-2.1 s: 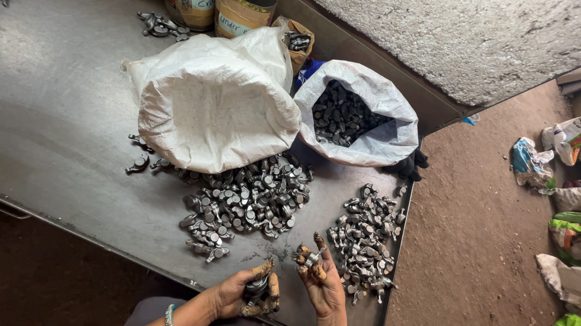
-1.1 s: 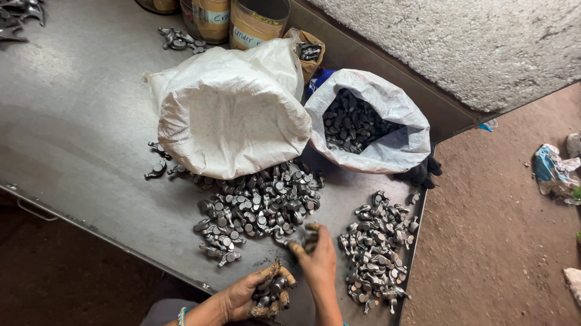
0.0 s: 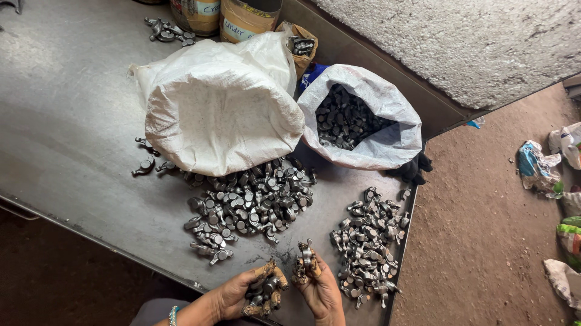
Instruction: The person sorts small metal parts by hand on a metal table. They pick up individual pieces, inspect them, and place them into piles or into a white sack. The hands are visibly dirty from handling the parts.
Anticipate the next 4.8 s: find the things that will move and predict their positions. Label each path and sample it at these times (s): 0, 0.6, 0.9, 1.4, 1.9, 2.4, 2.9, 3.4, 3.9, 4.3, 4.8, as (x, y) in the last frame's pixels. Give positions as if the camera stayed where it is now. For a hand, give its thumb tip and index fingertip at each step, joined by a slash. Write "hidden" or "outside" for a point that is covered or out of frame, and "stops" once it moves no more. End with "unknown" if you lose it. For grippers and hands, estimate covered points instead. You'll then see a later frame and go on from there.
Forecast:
small metal rocker arm: (306, 258) (292, 269) hidden hidden hidden hidden hidden hidden hidden hidden hidden
small metal rocker arm: hidden hidden hidden hidden (294, 246) (306, 261) (312, 260) (315, 268) hidden hidden hidden
small metal rocker arm: hidden hidden hidden (296, 249) (285, 259) (285, 259) (285, 259) (285, 259) (284, 261) (312, 262) (313, 258)
right hand: (311, 262)/(307, 250) (297, 272)/(292, 264) (295, 207)/(302, 182) (299, 256)/(305, 242) (306, 261)/(298, 242) (306, 270)/(319, 244) (317, 266)/(320, 247) (325, 265)/(319, 259) (288, 269)/(289, 252) (311, 270)/(321, 252) (320, 264)/(324, 255)

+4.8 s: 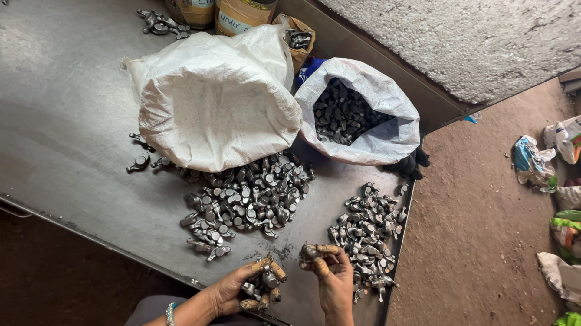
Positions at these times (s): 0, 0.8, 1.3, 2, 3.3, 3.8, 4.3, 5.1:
handful of small metal parts: (260, 284) (279, 263) (330, 168) hidden hidden hidden hidden hidden
small metal rocker arm: hidden hidden hidden hidden (290, 252) (295, 261) (362, 252) hidden
small metal rocker arm: hidden hidden hidden hidden hidden hidden (298, 272) (318, 261)
left hand: (263, 262)/(278, 273) (282, 242)/(299, 253) (345, 172)/(344, 160) (224, 251)/(205, 199) (284, 262)/(282, 250) (283, 260)/(280, 263) (277, 258)/(273, 257) (278, 264)/(277, 265)
right hand: (318, 259)/(322, 250) (312, 259)/(317, 244) (303, 249)/(301, 243) (272, 241)/(268, 223) (302, 261)/(301, 249) (308, 262)/(302, 256) (345, 244)/(362, 236) (326, 267)/(323, 251)

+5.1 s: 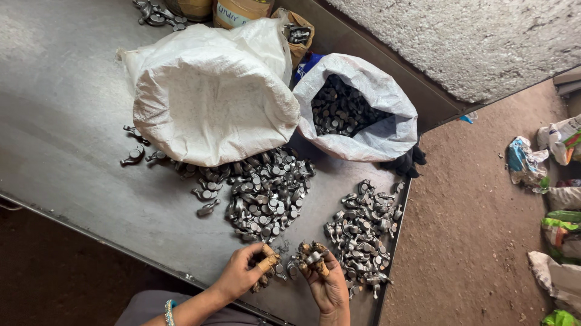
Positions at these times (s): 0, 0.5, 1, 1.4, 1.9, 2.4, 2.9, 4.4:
small metal rocker arm: (313, 258) (303, 258) (287, 253) hidden hidden hidden hidden hidden
small metal rocker arm: hidden hidden hidden (313, 276) (304, 264) (311, 262) (316, 257) hidden
left hand: (273, 261)/(273, 261) (277, 262)/(276, 261) (277, 250)/(286, 249) (268, 243)/(279, 245) (262, 238)/(272, 240) (263, 242)/(270, 246) (270, 250)/(272, 247) (249, 245)/(245, 221)
right hand: (321, 264)/(318, 248) (312, 262)/(309, 248) (283, 264)/(300, 249) (296, 287)/(314, 260) (309, 274)/(312, 257) (315, 268)/(310, 260) (327, 259)/(325, 250) (277, 275)/(288, 251)

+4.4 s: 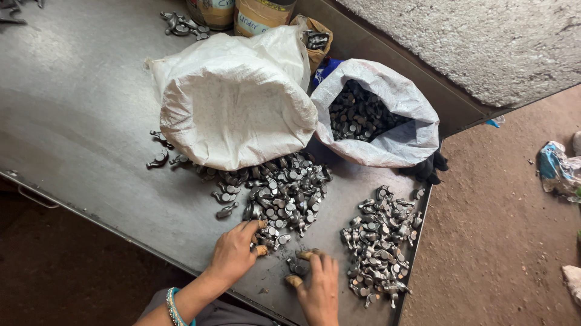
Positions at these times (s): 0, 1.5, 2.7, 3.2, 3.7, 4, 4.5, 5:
small metal rocker arm: hidden (298, 251) (305, 264) (295, 263) (386, 258) hidden hidden hidden
small metal rocker arm: hidden hidden (290, 240) (290, 240) (290, 240) (290, 237) (308, 264) (304, 262)
left hand: (266, 248)/(261, 224) (270, 239)/(278, 245) (294, 259)/(297, 270) (266, 241)/(258, 228) (275, 248)/(269, 233) (271, 249)/(264, 234) (293, 255)/(291, 260) (291, 256)/(294, 259)
right hand: (293, 279)/(304, 255) (299, 262)/(308, 240) (320, 265)/(318, 261) (282, 274)/(301, 249) (375, 251)/(386, 246) (292, 249)/(303, 236) (319, 262)/(314, 256) (320, 260)/(316, 258)

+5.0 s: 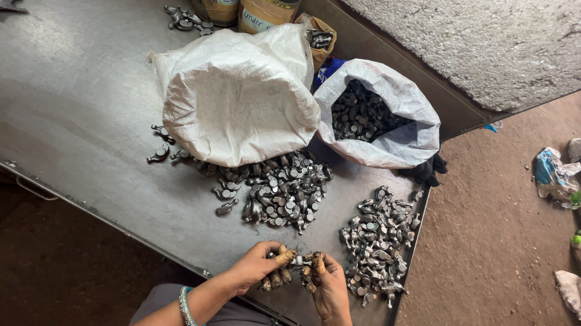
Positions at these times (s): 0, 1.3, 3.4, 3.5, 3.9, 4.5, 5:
small metal rocker arm: hidden (293, 252) outside outside hidden hidden hidden
small metal rocker arm: hidden hidden hidden hidden hidden (308, 256) (383, 255)
left hand: (289, 255)/(291, 257) (287, 259)/(281, 252) outside outside (272, 158)/(279, 164) (299, 261)/(294, 251) (285, 251)/(279, 236)
right hand: (317, 259)/(313, 257) (308, 256)/(307, 244) (294, 196)/(298, 179) unknown

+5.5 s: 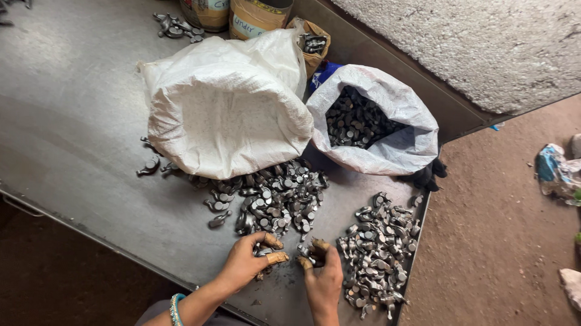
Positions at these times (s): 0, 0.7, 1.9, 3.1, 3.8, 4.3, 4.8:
small metal rocker arm: (306, 252) (326, 263) hidden hidden hidden hidden hidden
small bunch of metal parts: hidden hidden hidden (255, 238) (285, 255) (283, 259) (262, 270)
small metal rocker arm: hidden hidden hidden (303, 257) (325, 265) (320, 265) (297, 254)
left hand: (283, 257)/(277, 246) (292, 264)/(291, 260) (257, 238)/(249, 221) (267, 246)/(263, 221) (289, 264)/(284, 241) (286, 249)/(287, 246) (269, 242)/(278, 249)
right hand: (304, 259)/(320, 244) (336, 266)/(330, 257) (298, 254)/(306, 232) (295, 261)/(312, 243) (329, 270)/(339, 254) (331, 265)/(322, 256) (299, 258)/(307, 246)

